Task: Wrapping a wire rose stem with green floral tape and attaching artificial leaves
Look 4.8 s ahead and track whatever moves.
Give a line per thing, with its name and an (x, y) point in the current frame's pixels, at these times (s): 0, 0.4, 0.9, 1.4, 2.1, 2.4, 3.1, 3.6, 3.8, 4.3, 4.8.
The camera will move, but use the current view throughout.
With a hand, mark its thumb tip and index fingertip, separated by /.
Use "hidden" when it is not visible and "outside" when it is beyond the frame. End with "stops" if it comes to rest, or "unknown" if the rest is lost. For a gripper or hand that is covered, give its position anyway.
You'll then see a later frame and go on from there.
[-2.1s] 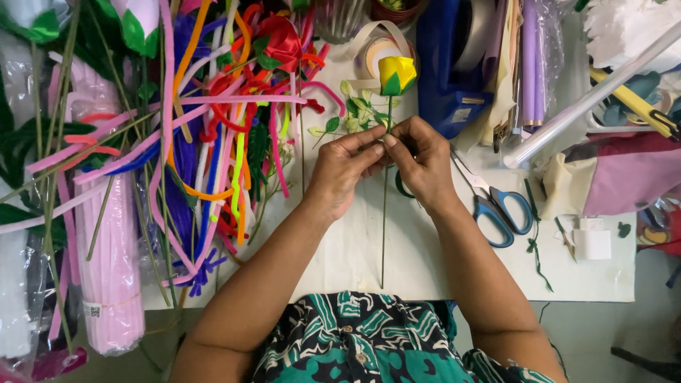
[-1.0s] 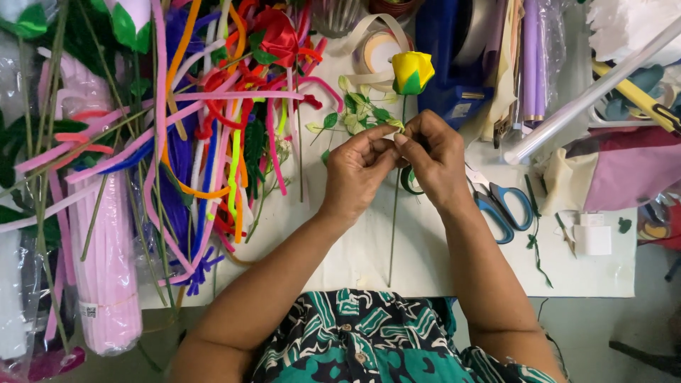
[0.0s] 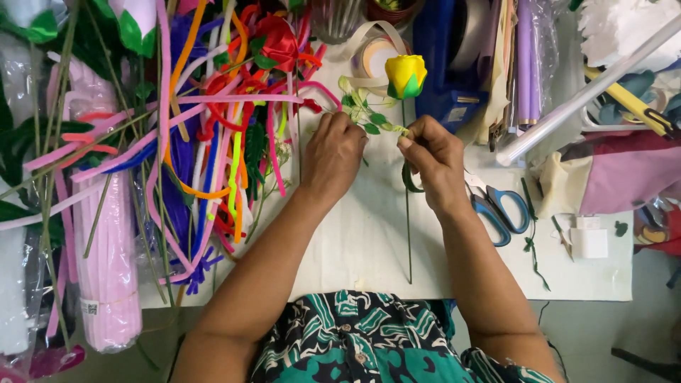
yellow artificial rose on wire stem: (405, 157) (399, 159) (389, 165) (385, 170) (383, 166) (381, 165) (377, 170) (379, 172) (379, 170) (375, 160) (382, 159)
left hand: (364, 141)/(361, 135) (392, 143)/(403, 164) (396, 150)/(398, 162) (393, 155)/(394, 162) (391, 149)/(391, 152) (391, 148)/(390, 151) (395, 157)/(387, 157) (388, 156)/(393, 157) (388, 153)/(394, 161) (383, 145)/(382, 151) (393, 155)/(388, 151)
right hand: (402, 141)/(407, 151) (399, 138)/(401, 147) (394, 143)/(395, 147) (397, 152)/(390, 146) (401, 138)/(401, 146) (400, 137)/(398, 144) (394, 146)/(395, 151) (394, 142)/(398, 146) (393, 143)/(397, 147) stops

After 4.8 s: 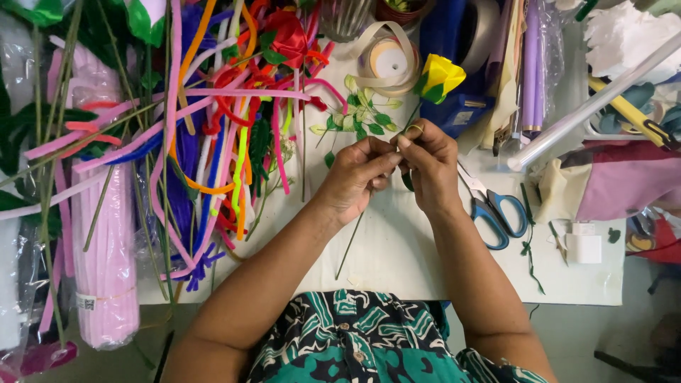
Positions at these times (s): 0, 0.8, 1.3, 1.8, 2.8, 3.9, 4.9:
yellow artificial rose on wire stem: (389, 160) (390, 155) (396, 157) (393, 150) (397, 145) (401, 140) (401, 130)
small pale green artificial leaf: (413, 128) (410, 121) (419, 116) (409, 109) (422, 107) (429, 100) (418, 86)
right hand: (399, 141)/(400, 145) (398, 138)/(397, 144) (408, 134)/(406, 139) (402, 131)/(399, 137) (398, 132)/(392, 138) (410, 127)/(402, 134) (401, 129)/(397, 136)

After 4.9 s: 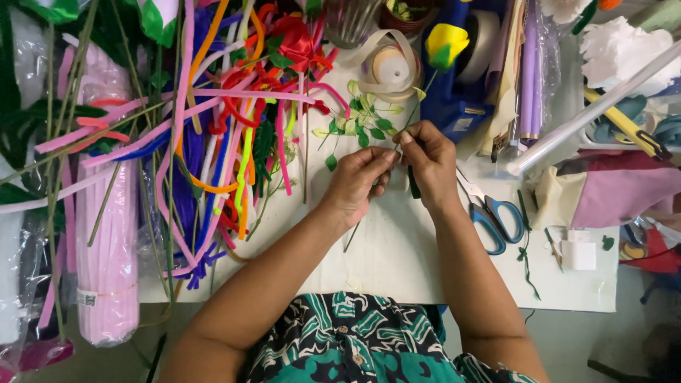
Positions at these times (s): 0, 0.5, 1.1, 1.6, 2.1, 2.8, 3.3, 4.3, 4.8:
yellow artificial rose on wire stem: (403, 136) (404, 144) (400, 139) (408, 135) (408, 134) (396, 127) (407, 132) (410, 124) (385, 148)
green floral tape roll: (415, 183) (418, 183) (407, 190) (414, 190) (409, 171) (416, 192) (419, 188) (416, 189) (416, 203)
small pale green artificial leaf: (420, 94) (434, 101) (412, 95) (418, 87) (429, 85) (427, 85) (426, 84) (438, 80) (382, 101)
left hand: (393, 154)/(398, 156) (395, 154)/(403, 162) (400, 157)/(397, 157) (404, 168)/(404, 165) (404, 164)/(403, 162) (397, 162)/(391, 158) (403, 166)/(408, 170) (397, 157)/(397, 161) (387, 139)/(398, 135)
right hand: (403, 135)/(399, 141) (405, 136)/(400, 144) (398, 141)/(395, 150) (407, 139)/(400, 145) (409, 138)/(398, 139) (400, 143)/(394, 149) (399, 142)/(393, 148) (398, 144)/(392, 151) (389, 162)/(390, 175)

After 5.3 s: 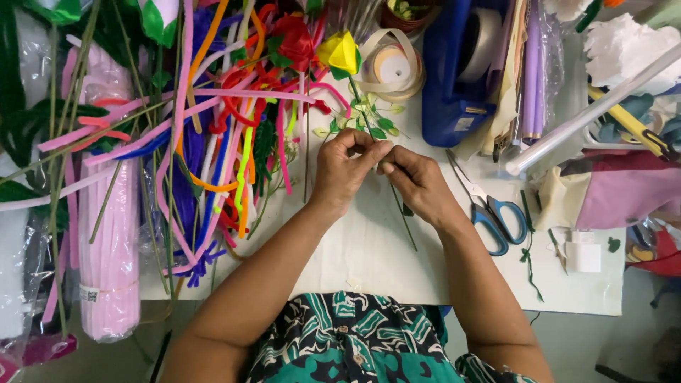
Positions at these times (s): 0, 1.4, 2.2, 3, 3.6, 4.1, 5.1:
yellow artificial rose on wire stem: (372, 138) (374, 127) (367, 127) (360, 130) (354, 125) (359, 124) (359, 113)
green floral tape roll: (409, 207) (393, 201) (385, 202) (389, 198) stops
left hand: (389, 143)/(381, 145) (379, 139)/(388, 130) (374, 136)/(383, 129) (373, 136)/(372, 130) (372, 132)/(363, 125) (377, 137)/(375, 131) (368, 136)/(373, 120)
right hand: (386, 162)/(382, 174) (384, 163)/(383, 174) (377, 171)/(377, 176) (377, 176)/(373, 184) (376, 171)/(375, 177) stops

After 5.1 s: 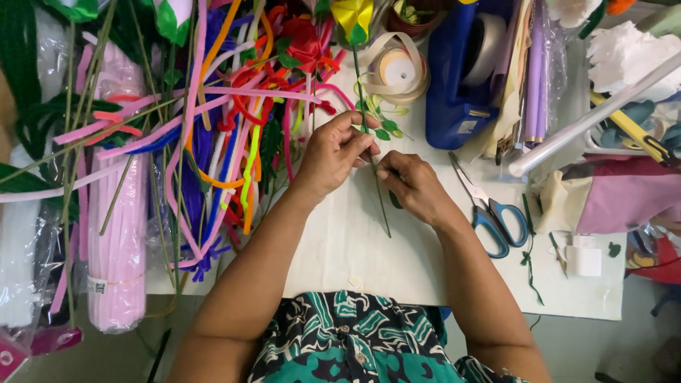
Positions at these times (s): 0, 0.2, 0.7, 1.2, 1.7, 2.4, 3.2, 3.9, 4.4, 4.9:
yellow artificial rose on wire stem: (364, 115) (361, 113) (352, 111) (363, 107) (353, 110) (347, 122) (358, 135) (356, 126) (377, 126) (370, 142)
green floral tape roll: (396, 200) (396, 196) hidden hidden hidden hidden (388, 223) hidden hidden hidden
left hand: (373, 137)/(378, 122) (370, 135)/(375, 123) (372, 132)/(363, 123) (376, 135)/(383, 129) (380, 136)/(370, 130) (368, 157)/(370, 154) (373, 167)/(382, 168) (376, 163)/(373, 163) (387, 152)/(387, 147) (381, 153)/(368, 152)
right hand: (380, 171)/(383, 179) (381, 166)/(382, 176) (379, 163)/(380, 168) (384, 164)/(383, 170) (382, 166)/(382, 171) (378, 187)/(380, 192) (371, 196)/(373, 208) (378, 189)/(380, 189) (385, 174)/(388, 178) (387, 175)/(388, 178)

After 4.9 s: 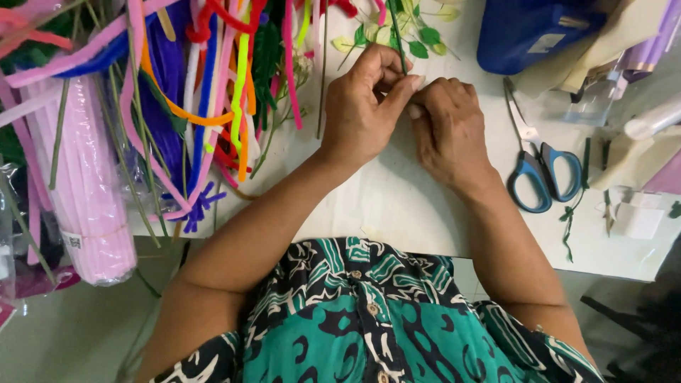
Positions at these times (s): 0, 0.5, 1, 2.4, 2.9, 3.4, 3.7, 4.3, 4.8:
yellow artificial rose on wire stem: (402, 59) (392, 62) (386, 48) (357, 7) (355, 4) outside outside outside outside
left hand: (417, 78)/(399, 75) (403, 68)/(391, 66) (404, 67)/(394, 63) (397, 54)/(387, 51) (394, 47)/(391, 43) (400, 54)/(400, 59) (410, 61)/(417, 53) (402, 60)/(400, 55) (408, 68)/(405, 70)
right hand: (420, 108)/(420, 112) (367, 228)/(393, 200) (495, 210)/(511, 211) (410, 94)/(411, 93) (415, 92)/(415, 92) (412, 88)/(415, 93) (409, 95)/(411, 99) (403, 95)/(409, 98) (409, 92)/(414, 97)

